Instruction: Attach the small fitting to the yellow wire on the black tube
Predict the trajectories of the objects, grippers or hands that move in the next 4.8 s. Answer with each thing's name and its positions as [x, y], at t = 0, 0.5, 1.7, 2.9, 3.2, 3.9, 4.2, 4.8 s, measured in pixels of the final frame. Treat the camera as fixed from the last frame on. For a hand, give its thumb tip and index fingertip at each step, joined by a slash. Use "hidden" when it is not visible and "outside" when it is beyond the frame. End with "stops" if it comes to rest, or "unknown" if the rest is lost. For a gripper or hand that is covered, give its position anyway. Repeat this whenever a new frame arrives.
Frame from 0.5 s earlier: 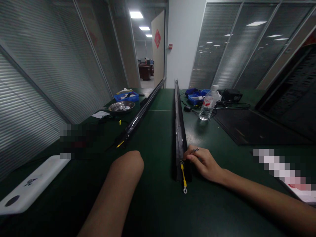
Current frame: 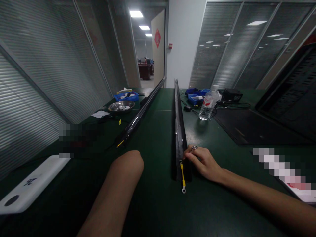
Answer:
right hand: [187, 154]/[184, 161] [187, 152]/[185, 157] [191, 149]/[188, 151] [191, 150]/[188, 154] [192, 150]/[188, 154] [191, 150]/[186, 152] [192, 149]/[186, 152] [191, 150]/[187, 154]

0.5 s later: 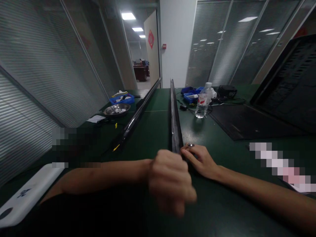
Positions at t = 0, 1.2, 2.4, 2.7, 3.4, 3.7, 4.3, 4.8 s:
left hand: [188, 166]/[188, 167] [182, 159]/[181, 161] [183, 159]/[183, 160] stops
right hand: [184, 151]/[181, 157] [187, 148]/[184, 151] [187, 149]/[184, 154] [188, 150]/[184, 154] [187, 150]/[183, 151] [188, 148]/[182, 152] [188, 150]/[184, 154] [187, 150]/[183, 154]

